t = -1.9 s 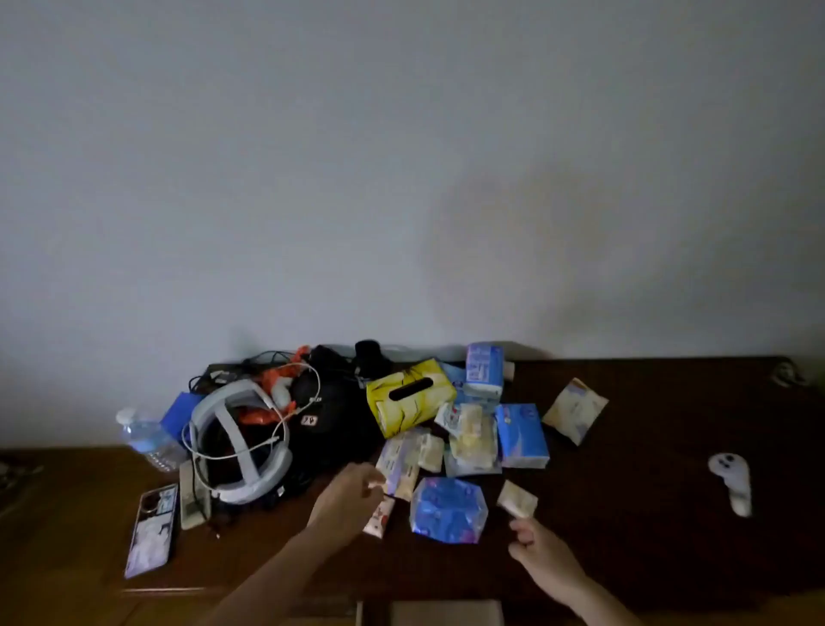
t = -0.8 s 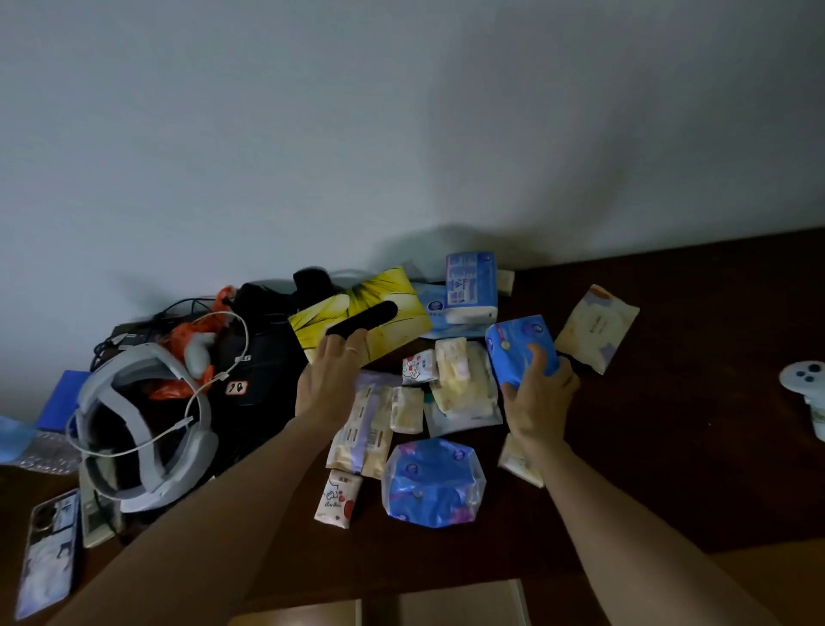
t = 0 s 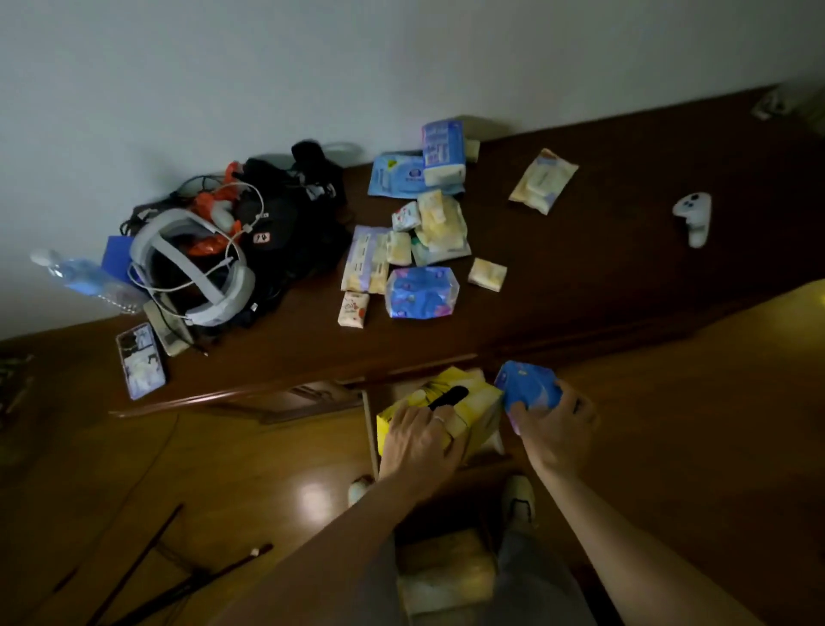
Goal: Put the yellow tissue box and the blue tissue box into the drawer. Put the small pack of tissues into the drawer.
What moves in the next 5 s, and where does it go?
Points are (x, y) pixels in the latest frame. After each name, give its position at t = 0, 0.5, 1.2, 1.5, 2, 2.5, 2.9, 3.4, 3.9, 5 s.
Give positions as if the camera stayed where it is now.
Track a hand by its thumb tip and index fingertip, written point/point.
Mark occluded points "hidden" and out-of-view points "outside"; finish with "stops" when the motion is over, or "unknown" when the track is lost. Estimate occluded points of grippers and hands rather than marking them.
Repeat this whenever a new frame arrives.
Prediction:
yellow tissue box: (442, 407) (427, 450) (410, 426) (413, 459) (412, 458) (410, 462) (410, 461) (410, 459) (408, 470) (408, 470)
blue tissue box: (527, 386) (483, 432) (450, 418) (456, 443) (455, 437) (450, 438) (452, 451) stops
blue and pink soft tissue pack: (421, 292) (421, 292) (421, 292) (421, 292) (421, 292) (421, 292) (421, 292) (421, 292) (421, 292) (436, 398)
white and red pocket tissue pack: (353, 310) (353, 310) (353, 310) (353, 310) (353, 310) (353, 310) (353, 310) (353, 310) (353, 310) (408, 416)
left hand: (462, 436)/(450, 415) (434, 477)/(425, 456) (409, 445)/(407, 422) (409, 459)/(406, 450) (414, 459)/(407, 454) (409, 458)/(399, 458) (413, 456)/(405, 433) (413, 455)/(407, 433) (398, 416)/(394, 403) (415, 414)/(403, 401)
right hand: (516, 404)/(559, 388) (480, 443)/(501, 427) (442, 417)/(455, 397) (450, 433)/(460, 418) (447, 437)/(461, 413) (447, 444)/(458, 413) (468, 456)/(448, 432) (460, 452)/(447, 433) (447, 398)/(441, 402) (442, 412)/(450, 409)

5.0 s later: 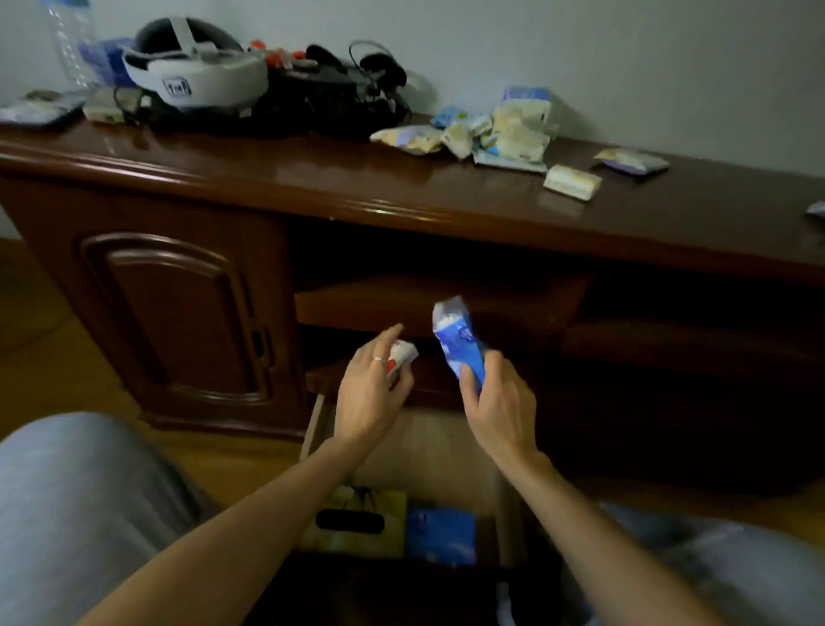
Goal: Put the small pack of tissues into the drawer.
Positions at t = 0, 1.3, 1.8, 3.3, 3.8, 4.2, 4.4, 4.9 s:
blue and pink soft tissue pack: (458, 341) (493, 520) stops
white and red pocket tissue pack: (400, 356) (408, 494) (423, 489) (329, 472) stops
cream pocket tissue pack: (572, 182) (572, 182) (572, 182) (572, 182) (572, 182) (550, 169) (551, 170) (489, 352)
cream pocket tissue pack: (458, 139) (458, 139) (458, 139) (458, 139) (458, 139) (443, 188) (435, 217) (408, 305)
left hand: (410, 369)/(400, 329) (408, 523)/(400, 452) (381, 517)/(366, 483) (348, 357)/(335, 336) (451, 153)/(454, 130) (480, 152)/(466, 140) (481, 159)/(473, 150) (419, 330)/(421, 295)
right hand: (463, 366)/(476, 368) (412, 495)/(409, 481) (438, 480)/(434, 472) (419, 368)/(404, 348) (542, 193)/(563, 153) (539, 174)/(554, 168) (538, 171)/(557, 164) (471, 344)/(489, 329)

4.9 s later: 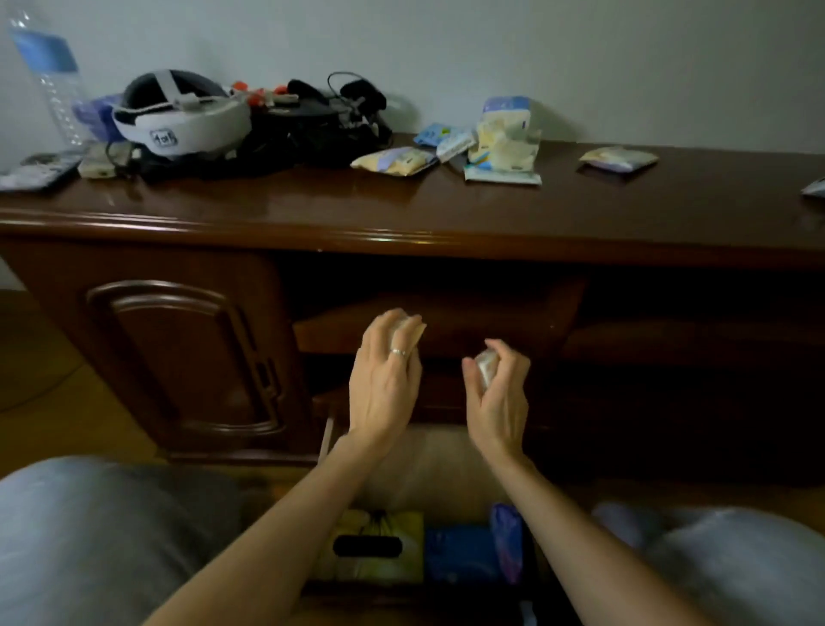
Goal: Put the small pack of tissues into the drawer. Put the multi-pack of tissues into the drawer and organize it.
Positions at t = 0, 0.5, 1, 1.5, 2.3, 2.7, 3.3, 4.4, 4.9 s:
cream pocket tissue pack: (486, 368) (406, 480) (362, 493) (371, 499) (368, 498) (365, 497) (365, 497) hidden hidden
cream pocket tissue pack: (401, 328) (319, 469) (324, 488) (322, 486) (360, 479) (402, 496) (390, 501) hidden hidden
beige pocket tissue pack: (491, 127) (491, 127) (491, 127) (491, 127) (491, 127) (491, 127) (491, 127) (491, 127) (494, 193)
left hand: (414, 351)/(413, 317) (332, 474)/(328, 455) (330, 501)/(310, 464) (332, 492)/(314, 473) (367, 480)/(350, 462) (346, 507)/(329, 474) (354, 530)/(340, 492) (424, 155)/(412, 140) (417, 168)/(408, 156)
right hand: (467, 361)/(485, 344) (408, 475)/(407, 462) (361, 473)/(376, 472) (364, 504)/(377, 488) (366, 467)/(362, 465) (408, 472)/(407, 481) (400, 498)/(396, 490) (464, 146)/(466, 132) (437, 152)/(450, 135)

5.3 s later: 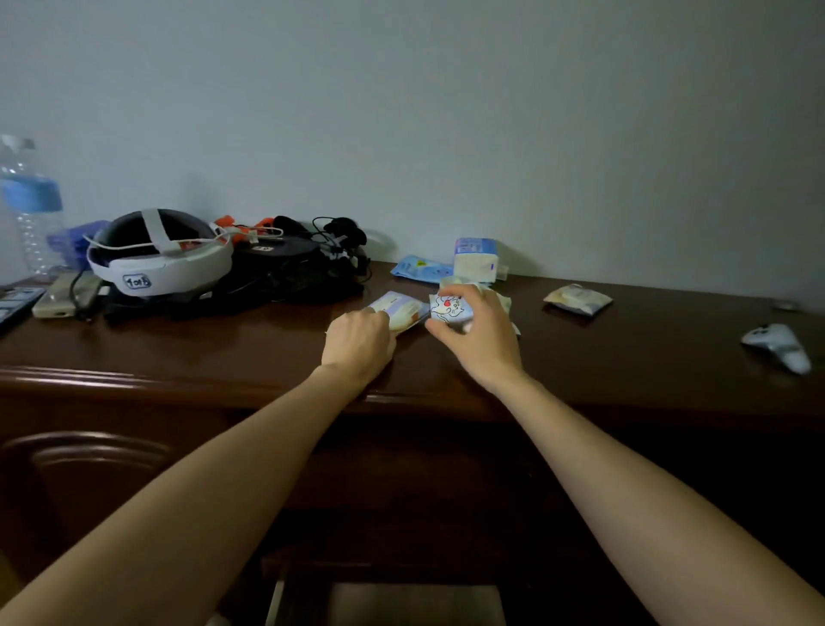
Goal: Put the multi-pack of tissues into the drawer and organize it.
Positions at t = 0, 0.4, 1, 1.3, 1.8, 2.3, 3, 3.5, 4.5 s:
lavender and cream wet wipes pack: (392, 314) (408, 500) outside outside outside outside outside outside (334, 624)
blue cartoon pocket tissue pack: (450, 307) (489, 476) outside outside outside stops
beige pocket tissue pack: (475, 427) (482, 536) outside outside outside outside outside hidden hidden
left hand: (385, 329)/(374, 332) (385, 556)/(376, 508) outside outside outside outside outside outside outside
right hand: (428, 322)/(441, 293) (461, 485)/(485, 447) outside outside outside outside outside outside outside

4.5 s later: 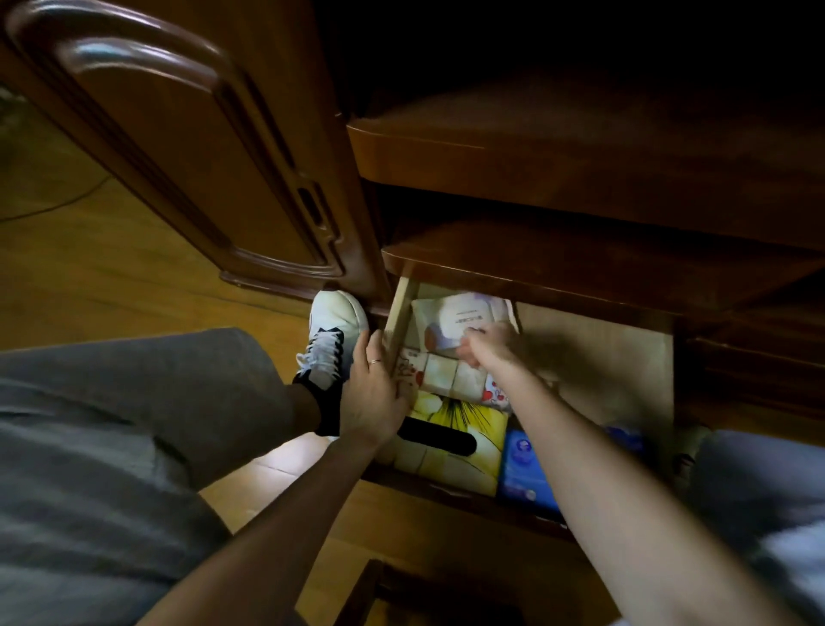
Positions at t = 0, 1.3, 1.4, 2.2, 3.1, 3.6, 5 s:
lavender and cream wet wipes pack: (462, 323) (469, 339) stops
pale yellow tissue multi-pack: hidden hidden hidden hidden hidden (510, 308) (597, 341)
teal and white wet wipes pack: hidden hidden hidden outside hidden (605, 378) (475, 426)
left hand: (408, 378)/(377, 333) (401, 390)/(388, 349) (407, 388)/(382, 340) outside outside (517, 347)/(500, 314) (484, 429)/(472, 391)
right hand: (465, 332)/(463, 333) (533, 358)/(525, 341) (543, 382)/(538, 365) outside outside (630, 369)/(646, 377) (591, 360)/(608, 357)

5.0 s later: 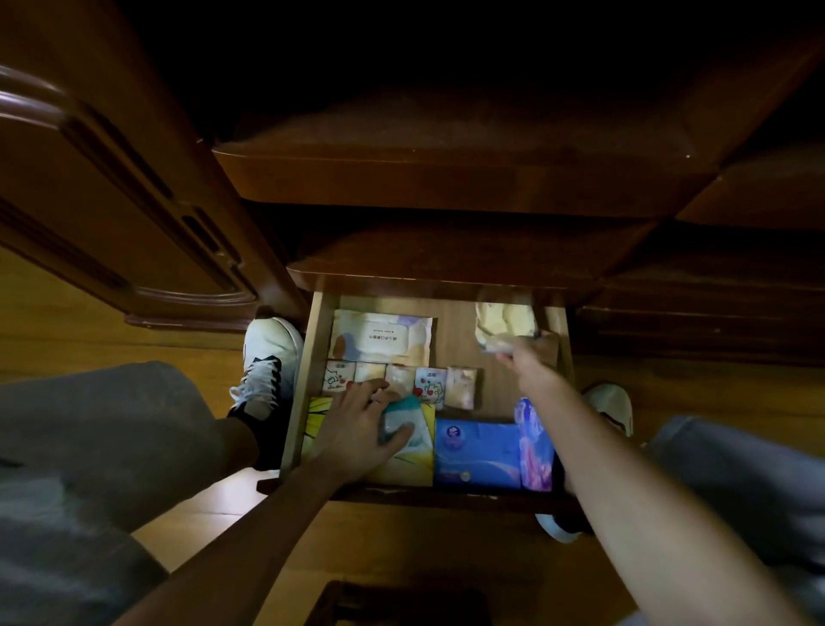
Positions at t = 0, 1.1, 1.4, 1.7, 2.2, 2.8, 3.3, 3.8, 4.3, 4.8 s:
blue and pink soft tissue pack: (535, 445) (535, 445) (535, 445) (535, 445) (535, 444) (518, 445) (526, 449) (533, 450) (525, 463) (525, 463)
pale yellow tissue multi-pack: (504, 324) (510, 349) (501, 342) (574, 394) (567, 412) (539, 428) (550, 457) (561, 465) (554, 455) (546, 445)
teal and white wet wipes pack: (402, 423) (379, 438) (379, 438) (379, 438) (379, 438) (379, 438) (379, 438) (379, 438) (379, 438) (366, 453)
left hand: (411, 424)/(398, 391) (436, 420)/(439, 406) (463, 398)/(463, 387) (555, 397)/(543, 371) (543, 443)/(528, 414) (526, 441)/(516, 410) (533, 464)/(532, 399) (538, 461)/(530, 407) (461, 371)/(456, 354) (363, 452)/(362, 399)
right hand: (503, 342)/(519, 337) (492, 391)/(509, 366) (516, 359)/(517, 354) (561, 428)/(557, 391) (559, 421)/(579, 412) (537, 446)/(554, 415) (554, 458)/(565, 423) (555, 441)/(546, 415) (505, 416)/(496, 375) (383, 462)/(391, 403)

